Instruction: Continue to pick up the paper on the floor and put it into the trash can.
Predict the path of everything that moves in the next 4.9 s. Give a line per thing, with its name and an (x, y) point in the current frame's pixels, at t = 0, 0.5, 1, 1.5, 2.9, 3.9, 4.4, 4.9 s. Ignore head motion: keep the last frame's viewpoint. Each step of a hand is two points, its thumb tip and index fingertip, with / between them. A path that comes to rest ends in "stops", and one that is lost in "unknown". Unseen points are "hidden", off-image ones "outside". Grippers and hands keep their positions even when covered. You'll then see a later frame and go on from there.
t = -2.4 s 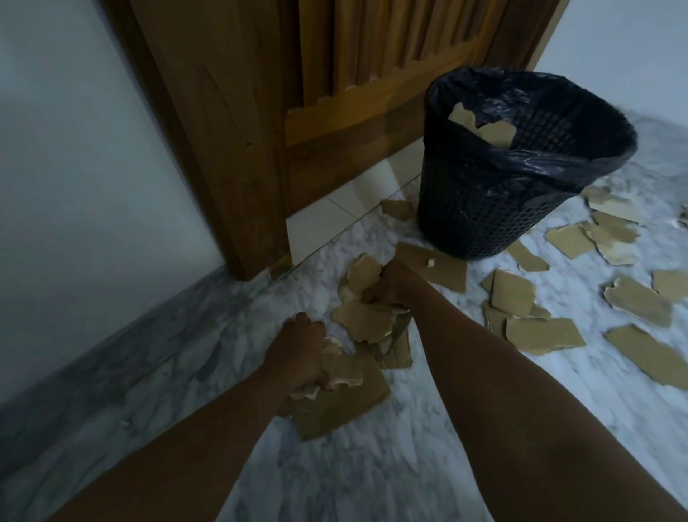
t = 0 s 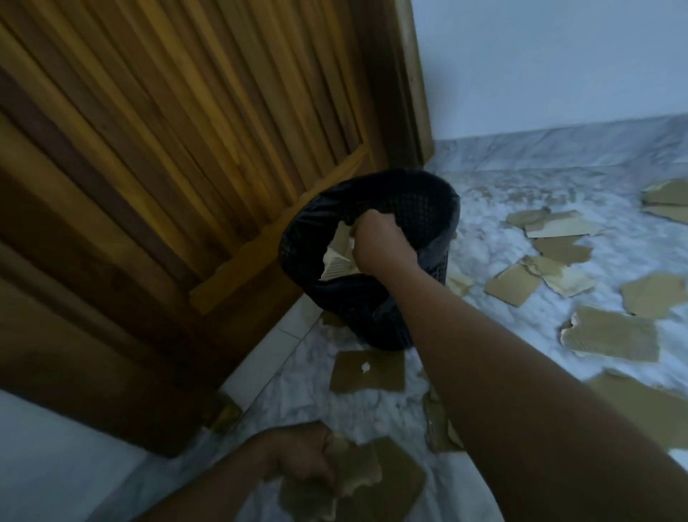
black mesh trash can with liner: (371, 258) (371, 258) (371, 258) (351, 261) (371, 258) stops
bunch of torn cardboard with a large piece: (360, 479) (316, 204) (385, 252) (398, 255) stops
bunch of torn cardboard scraps: (340, 256) (358, 261) (348, 254) (338, 247) stops
flat rectangular cardboard piece: (368, 370) (368, 370) (368, 370) (368, 370) (354, 413) (327, 357) (333, 354) (338, 352)
stack of brown cardboard scraps: (441, 422) (441, 422) (441, 422) (441, 422) (441, 443) (443, 380) (457, 364) (469, 350)
left hand: (342, 489)/(345, 480) (315, 203)/(302, 200) (350, 225)/(337, 225) (292, 181)/(293, 184) (353, 411)/(348, 376) (325, 360)/(327, 319) unknown
right hand: (372, 241)/(364, 246) (383, 229)/(387, 232) (376, 228)/(384, 234) (377, 209)/(389, 206) (436, 445)/(460, 441) (423, 372)/(432, 369) unknown

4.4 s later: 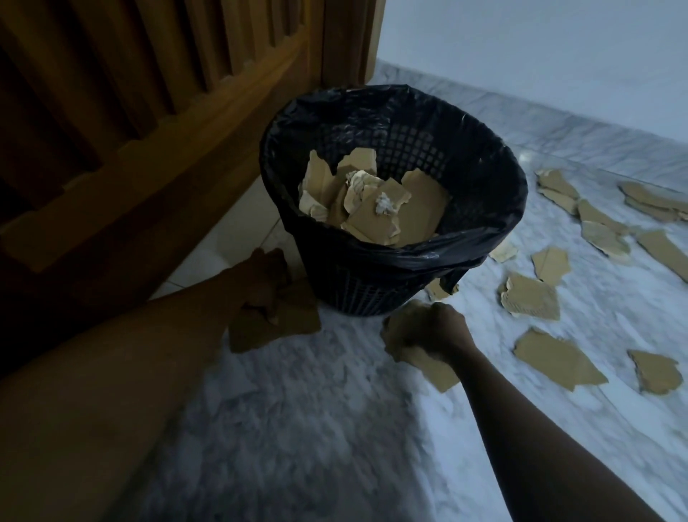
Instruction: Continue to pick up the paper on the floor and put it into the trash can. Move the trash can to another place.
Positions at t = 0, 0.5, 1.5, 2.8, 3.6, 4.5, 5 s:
black mesh trash can with liner: (385, 202) (385, 202) (385, 202) (385, 202) (385, 202) (403, 224) (395, 201)
flat rectangular cardboard piece: (273, 321) (276, 316) (304, 448) (299, 80) (376, 199) hidden hidden
stack of brown cardboard scraps: (428, 331) (430, 313) (445, 392) (584, 45) (432, 186) stops

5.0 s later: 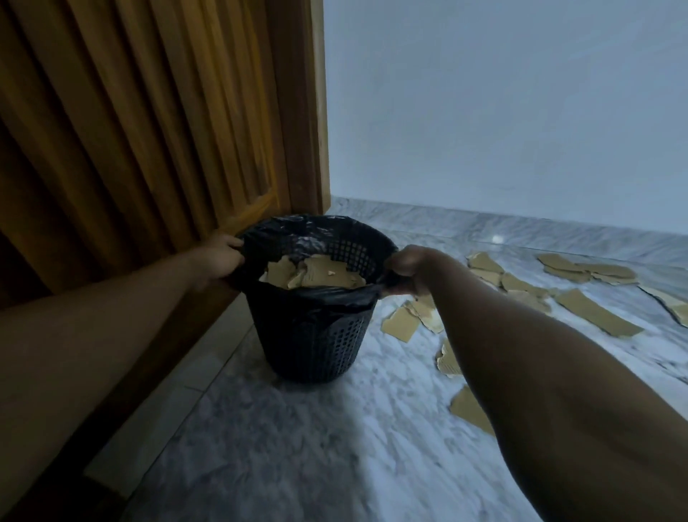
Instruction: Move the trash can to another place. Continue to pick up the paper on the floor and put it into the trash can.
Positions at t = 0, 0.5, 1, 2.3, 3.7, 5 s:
black mesh trash can with liner: (314, 296) (419, 162) (449, 176) (428, 209) stops
bunch of tan and cream cardboard scraps: (412, 319) (412, 319) (412, 319) (412, 319) (415, 326) (359, 320)
bunch of corrugated cardboard scraps: (448, 360) (448, 360) (448, 360) (448, 360) (444, 381) (444, 359)
left hand: (240, 263)/(243, 257) (354, 165)/(341, 142) (388, 198)/(388, 192) (388, 287)/(384, 283) (418, 339)/(419, 310) (350, 333)/(360, 300)
right hand: (385, 271)/(380, 276) (444, 214)/(457, 213) (463, 228)/(481, 221) (445, 316)/(468, 323) (440, 380)/(452, 367) (430, 347)/(447, 341)

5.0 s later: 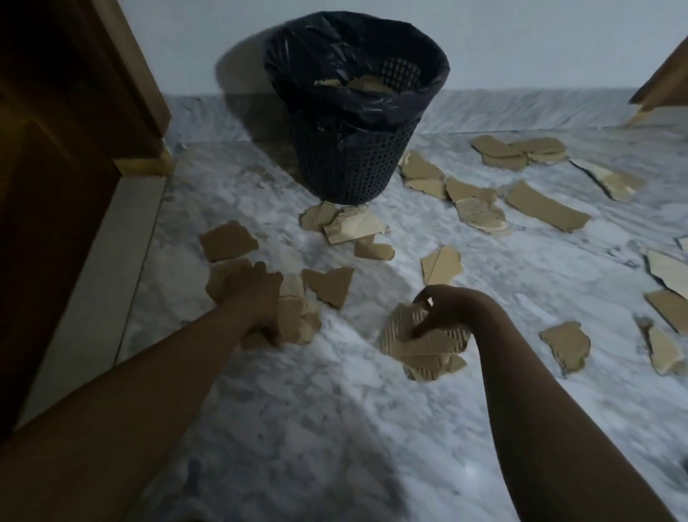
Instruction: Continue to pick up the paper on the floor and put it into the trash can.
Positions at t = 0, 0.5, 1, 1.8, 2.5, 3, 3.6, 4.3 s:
bunch of tan and cream cardboard scraps: (288, 312) (345, 308) (354, 306) (301, 298) (262, 266) (268, 265) (279, 264) (400, 292)
bunch of corrugated cardboard scraps: (425, 342) (403, 338) (432, 271) (364, 287) (348, 272) (347, 257) (348, 264) (427, 321)
left hand: (283, 341)/(278, 279) (338, 333)/(342, 277) (344, 325)/(334, 280) (307, 324)/(278, 281) (269, 290)/(236, 235) (268, 290)/(254, 231) (275, 292)/(262, 244) (397, 316)/(402, 275)
right hand: (407, 338)/(418, 309) (396, 336)/(413, 312) (415, 253)/(438, 258) (349, 287)/(362, 254) (346, 262)/(347, 246) (334, 268)/(334, 226) (338, 273)/(351, 226) (415, 318)/(416, 282)

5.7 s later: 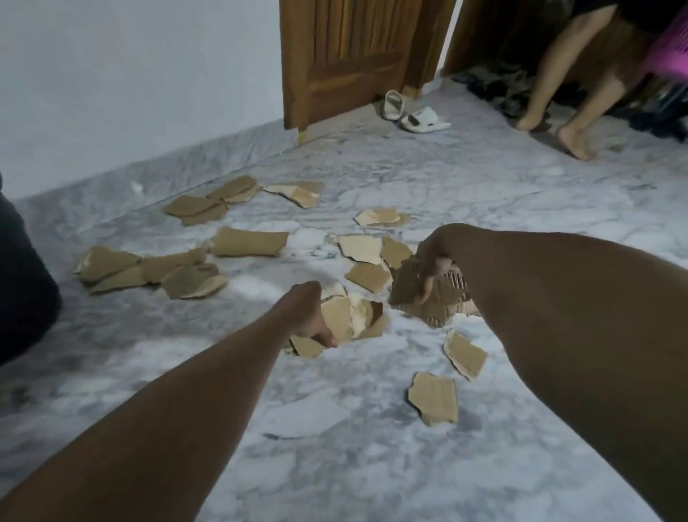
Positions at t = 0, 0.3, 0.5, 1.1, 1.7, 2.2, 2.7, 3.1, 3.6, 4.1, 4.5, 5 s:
bunch of tan and cream cardboard scraps: (342, 320) (354, 337) (359, 340) (362, 357) (402, 343) (391, 354) (369, 325) (297, 362) (291, 342) (302, 338) (302, 325) (189, 204)
bunch of corrugated cardboard scraps: hidden (424, 391) (420, 409) (453, 391) (482, 350) (438, 318) (428, 298) (391, 282) (398, 268) (357, 284) (357, 314) (288, 237)
left hand: (340, 346)/(315, 303) (347, 325)/(350, 303) (362, 349)/(361, 316) (368, 357)/(374, 313) (418, 344)/(424, 298) (388, 339)/(391, 315) (379, 325)/(381, 275) (308, 350)/(303, 327) (294, 337)/(280, 304) (301, 334)/(289, 299) (284, 334)/(270, 296) (139, 209)/(116, 164)

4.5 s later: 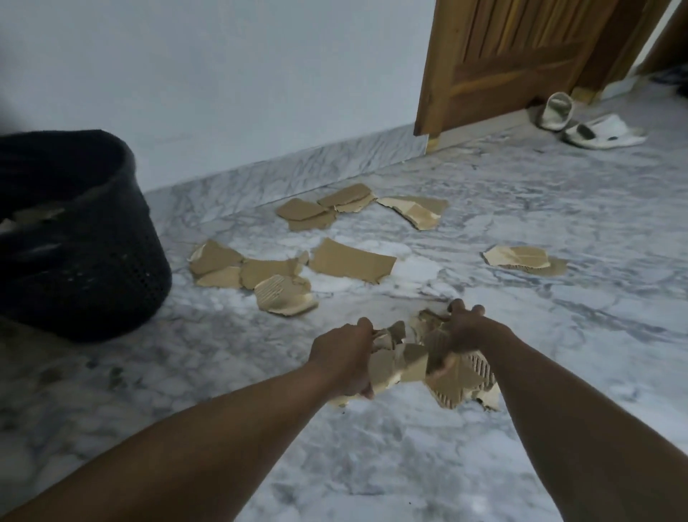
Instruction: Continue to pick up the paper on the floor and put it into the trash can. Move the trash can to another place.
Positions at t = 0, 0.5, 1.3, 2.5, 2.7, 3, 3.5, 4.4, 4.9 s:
black mesh trash can with liner: (75, 237) (75, 237) (75, 237) (314, 149) (415, 110) (481, 106) (477, 117) stops
bunch of tan and cream cardboard scraps: (389, 362) (305, 208) (113, 161) (461, 110) stops
bunch of corrugated cardboard scraps: (457, 364) (392, 259) (207, 147) (499, 113) stops
long brown cardboard piece: (351, 262) (351, 262) (351, 262) (351, 262) (351, 262) (351, 262) (351, 262) (363, 265) (359, 231)
cream and tan cardboard scrap: (522, 259) (522, 259) (522, 259) (522, 259) (522, 259) (522, 259) (522, 259) (518, 262) (442, 228)
left hand: (369, 395)/(362, 340) (234, 223)/(226, 166) outside (214, 105)/(215, 123) (340, 95)/(340, 88) (405, 140)/(406, 125) (435, 127)/(430, 101) (374, 263)/(383, 242) (378, 214)/(356, 199)
right hand: (438, 355)/(454, 311) (332, 249)/(350, 215) outside/(21, 73) (379, 74)/(376, 86) (491, 64)/(492, 75) (515, 145)/(517, 139) (502, 114)/(498, 110) (517, 269)/(499, 242) (420, 221)/(423, 218)

